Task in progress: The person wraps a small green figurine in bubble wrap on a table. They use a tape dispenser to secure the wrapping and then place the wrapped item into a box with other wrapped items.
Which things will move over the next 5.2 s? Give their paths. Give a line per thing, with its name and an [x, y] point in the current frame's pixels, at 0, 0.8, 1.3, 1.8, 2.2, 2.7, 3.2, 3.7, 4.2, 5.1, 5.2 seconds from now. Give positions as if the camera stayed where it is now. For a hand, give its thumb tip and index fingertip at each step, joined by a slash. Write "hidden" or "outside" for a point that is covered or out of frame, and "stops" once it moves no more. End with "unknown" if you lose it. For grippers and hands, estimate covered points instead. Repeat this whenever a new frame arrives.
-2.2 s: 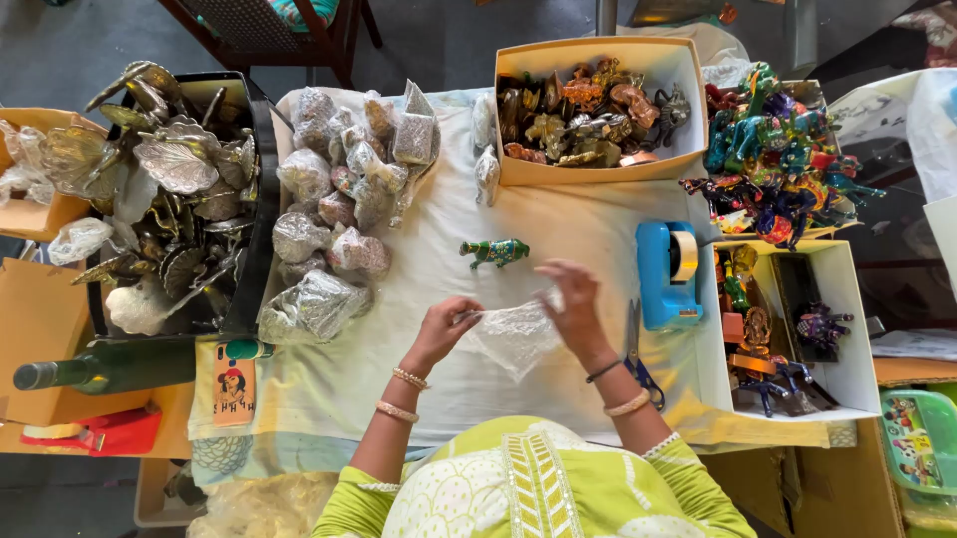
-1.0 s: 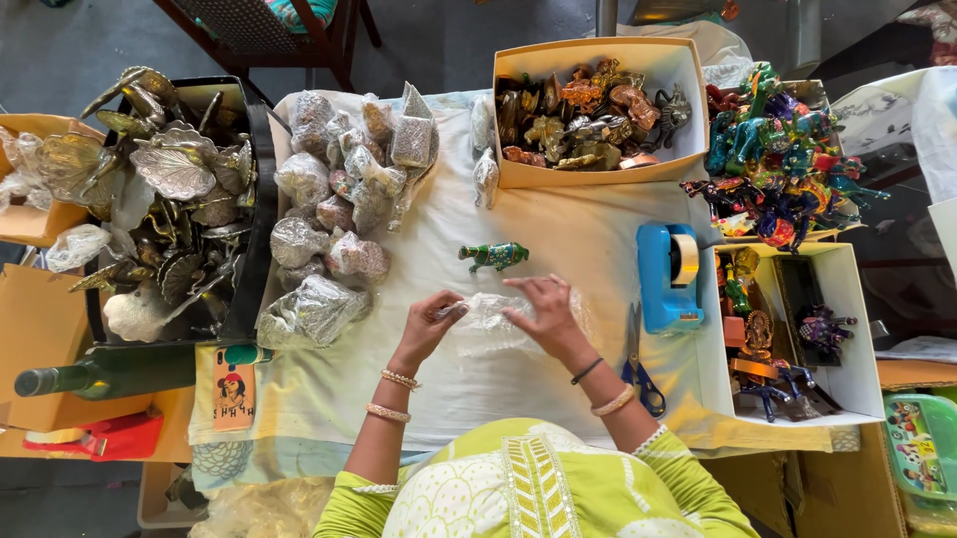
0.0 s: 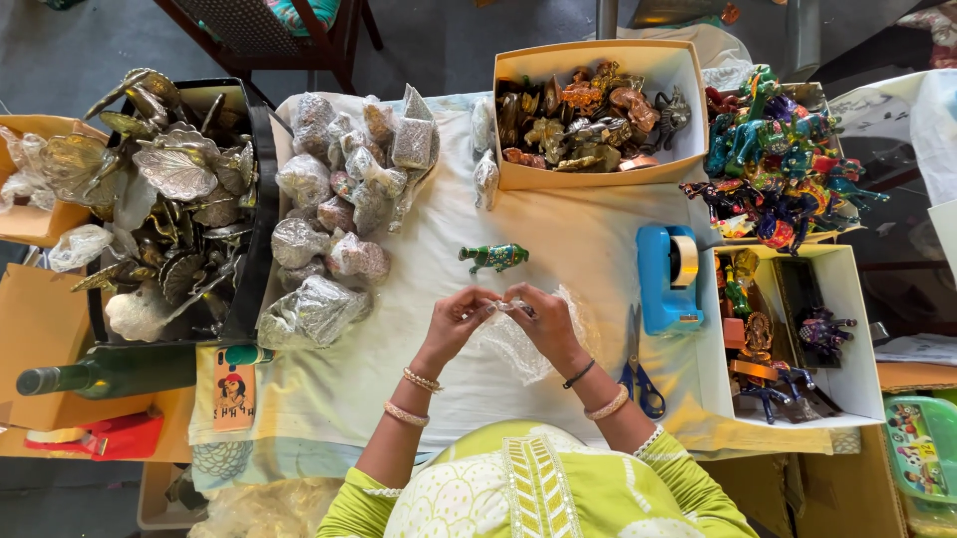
clear bubble wrap sheet: [520, 332] [520, 326] [524, 318] [522, 316] [523, 324] [523, 314] [499, 310] [512, 317] [538, 313] [526, 312] [525, 312]
left hand: [494, 309]/[499, 299] [485, 310]/[486, 293] [490, 311]/[470, 286] [477, 305]/[460, 276] [488, 311]/[467, 287] [453, 301]/[422, 268] [428, 308]/[399, 281] [449, 324]/[430, 297] [527, 342]/[532, 308] [498, 350]/[503, 313] [499, 352]/[503, 314]
right hand: [504, 308]/[510, 296] [514, 320]/[522, 317] [521, 293]/[529, 290] [504, 292]/[507, 265] [494, 299]/[502, 298] [512, 286]/[513, 273] [546, 274]/[549, 261] [523, 320]/[527, 300] [543, 310]/[541, 306] [696, 325]/[708, 331] [693, 327]/[711, 329]

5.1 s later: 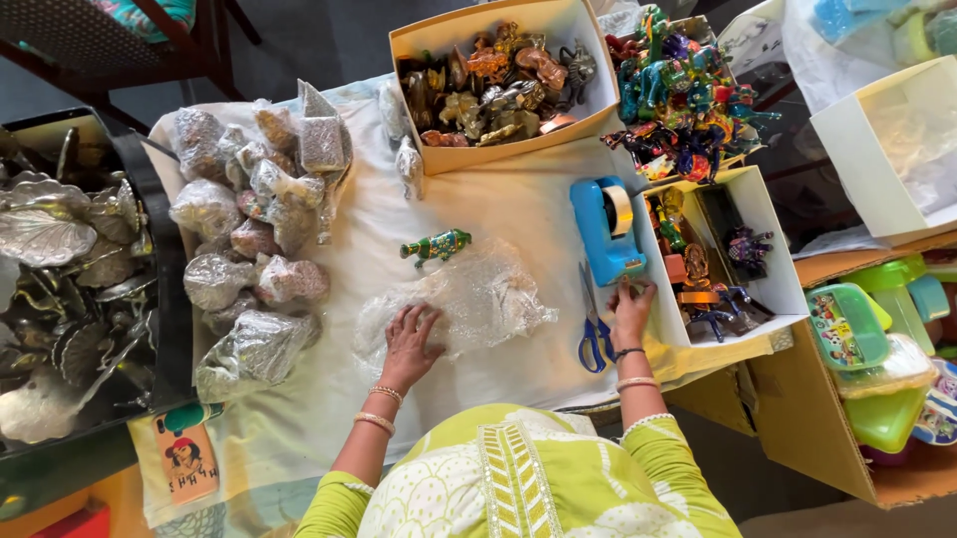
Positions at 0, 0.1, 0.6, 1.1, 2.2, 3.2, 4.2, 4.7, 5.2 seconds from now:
clear bubble wrap sheet: [461, 305] [460, 306] [465, 303] [469, 303] [464, 302] [445, 300] [427, 313] [436, 320] [434, 316]
crumpled grey-white cloth: hidden hidden hidden hidden hidden hidden [496, 330] [561, 298] [541, 273]
left hand: [441, 351]/[438, 312] [443, 353]/[438, 314] [443, 350]/[441, 313] [445, 351]/[441, 311] [476, 335]/[464, 304] [462, 314]/[458, 297] [437, 345]/[435, 326] [441, 354]/[443, 327] [432, 338]/[428, 317]
right hand: [622, 277]/[634, 280] [620, 280]/[636, 278] [643, 275]/[643, 274] [640, 281]/[640, 276] [557, 291]/[558, 278] [552, 292]/[548, 289] [553, 291]/[535, 292] [579, 286]/[584, 277] [506, 258]/[507, 227]

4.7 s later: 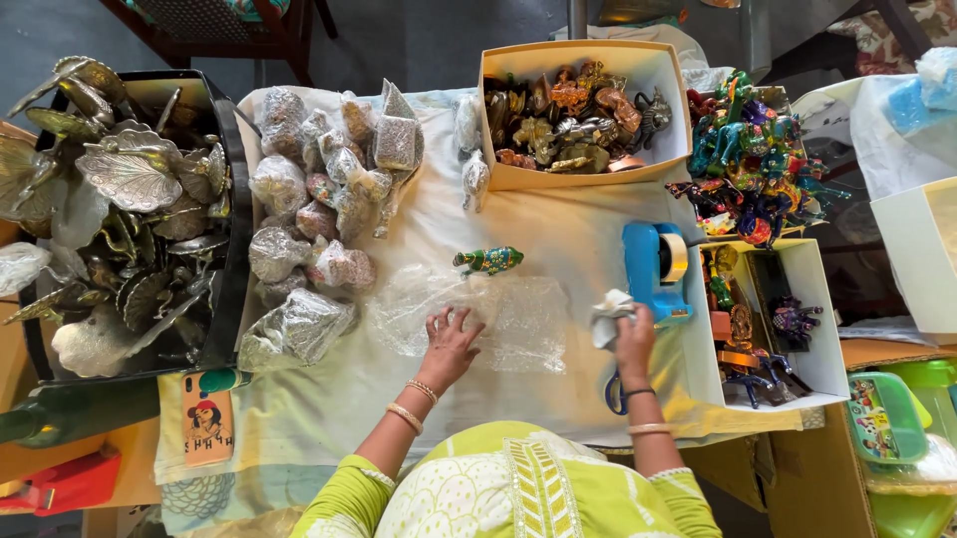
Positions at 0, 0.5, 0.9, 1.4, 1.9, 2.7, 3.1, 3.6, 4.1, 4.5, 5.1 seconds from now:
green horse figurine: [489, 260] [489, 260] [487, 256] [503, 285] [495, 302] [492, 299] [489, 298] [493, 300] [491, 295] [486, 294] [484, 299]
clear bubble wrap sheet: [478, 318] [477, 314] [472, 317] [489, 310] [493, 310] [494, 307] [492, 306] [510, 307] stops
crumpled grey-white cloth: [610, 317] [608, 287] stops
left hand: [478, 352]/[484, 326] [471, 335]/[471, 314] [472, 351]/[472, 315] [478, 323]/[474, 300] [453, 325]/[445, 286] [425, 313]/[411, 286] [424, 302]/[410, 288] [470, 290]/[473, 281] [505, 322]/[504, 298] [503, 335]/[502, 299] [499, 334]/[504, 303]
right hand: [623, 312]/[628, 304] [561, 271]/[568, 241] [491, 268]/[487, 240] [506, 290]/[503, 273] [494, 305]/[496, 290] [497, 301]/[499, 281] [497, 301]/[499, 281] [496, 303]/[499, 283] [503, 301]/[506, 274] [483, 277]/[494, 250] [494, 293]/[481, 288]

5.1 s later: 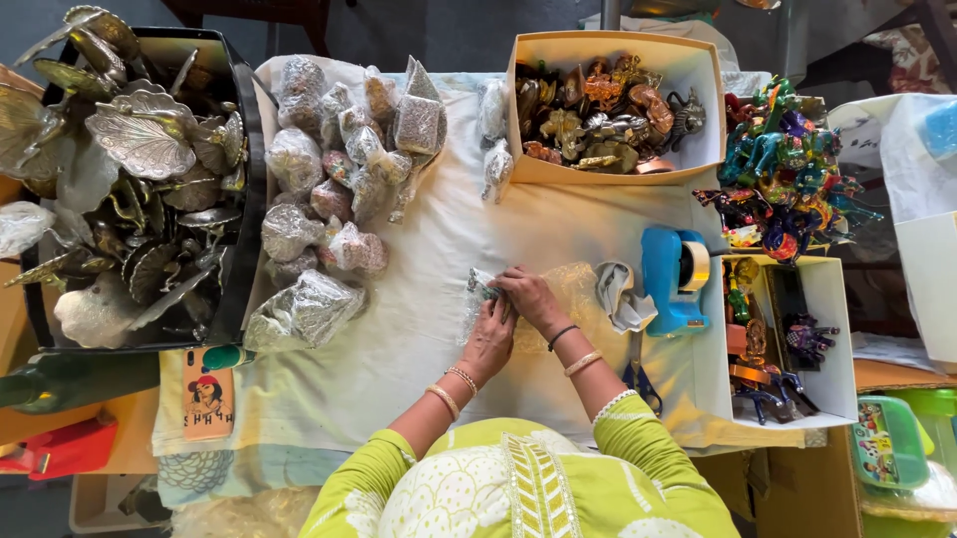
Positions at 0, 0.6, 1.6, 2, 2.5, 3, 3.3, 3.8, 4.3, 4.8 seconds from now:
green horse figurine: [490, 290] [496, 293] [507, 293] [508, 294] [510, 292] [512, 290] [511, 291] [512, 291] [521, 301] [521, 301]
left hand: [506, 331]/[513, 300] [505, 332]/[514, 303] [493, 310]/[495, 292] [494, 310]/[499, 297] [492, 310]/[502, 296] [493, 309]/[502, 296] [491, 311]/[502, 296] [496, 307]/[506, 297] [499, 278]/[496, 257] [501, 261]/[497, 255]
right hand: [505, 289]/[491, 284] [516, 300]/[515, 283] [513, 274]/[511, 271] [516, 268]/[517, 263] [511, 254]/[514, 253] [513, 259]/[510, 254] [505, 269]/[505, 249] [507, 251]/[516, 266] [509, 269]/[509, 262] [509, 268]/[516, 264]

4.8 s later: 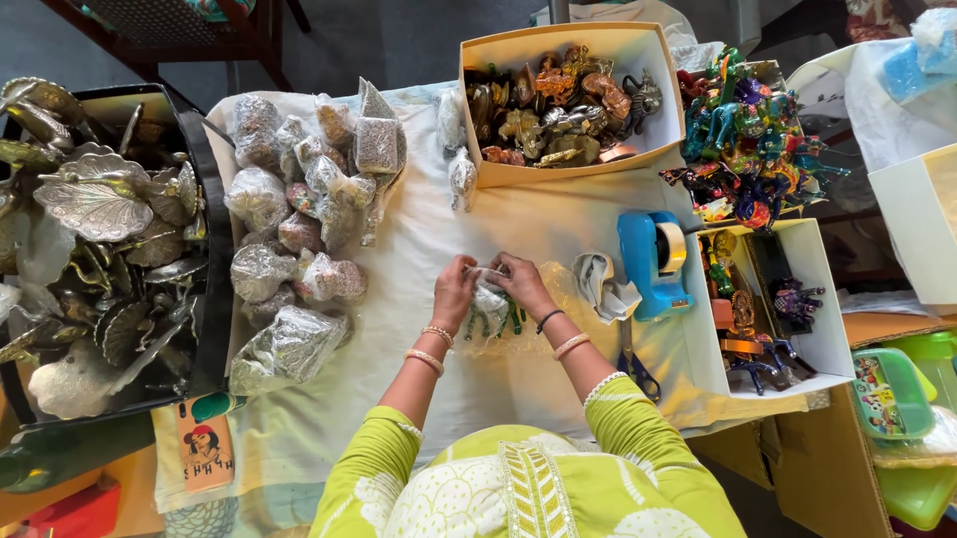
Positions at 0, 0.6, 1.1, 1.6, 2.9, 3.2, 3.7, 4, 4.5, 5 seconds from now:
green horse figurine: [492, 305] [492, 305] [492, 305] [492, 305] [492, 305] [492, 305] [494, 318] [492, 315] [501, 322] [485, 318]
clear bubble wrap sheet: [499, 305] [498, 305] [501, 305] [506, 308] [505, 314] [506, 317] [496, 320] [491, 317] [494, 318] [483, 315]
left hand: [477, 269]/[472, 264] [472, 263]/[471, 265] [477, 262]/[480, 274] [487, 278]/[481, 274] [474, 325]/[480, 314] [484, 308]/[492, 294] [475, 305]/[489, 294] [473, 302]/[485, 292] [477, 320]/[485, 305] [470, 334]/[464, 299]
right hand: [487, 275]/[493, 269] [500, 275]/[503, 275] [489, 278]/[491, 267] [492, 272]/[492, 264] [538, 327]/[529, 318] [520, 346]/[522, 335] [499, 306]/[501, 304] [510, 318]/[501, 310] [524, 343]/[526, 322] [509, 333]/[493, 321]

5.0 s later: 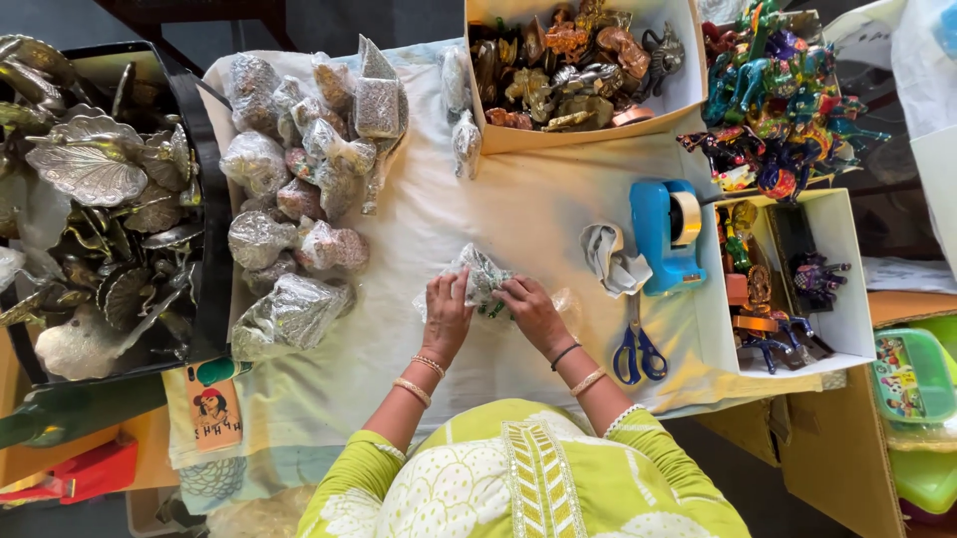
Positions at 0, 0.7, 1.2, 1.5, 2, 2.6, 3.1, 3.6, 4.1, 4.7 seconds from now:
left hand: [473, 305]/[467, 270] [490, 312]/[495, 300] [467, 273]/[480, 255] [475, 264]/[481, 264] [479, 265]/[485, 256] [474, 273]/[479, 270] [474, 276]/[487, 267] [487, 306]/[488, 286] [448, 293]/[433, 271] [467, 301]/[467, 289]
right hand: [512, 305]/[497, 292] [508, 291]/[485, 263] [509, 300]/[487, 283] [510, 299]/[488, 283] [510, 300]/[487, 283] [511, 298]/[490, 286] [512, 300]/[495, 287] [508, 284]/[499, 271] [486, 294]/[472, 276] [484, 293]/[472, 278]

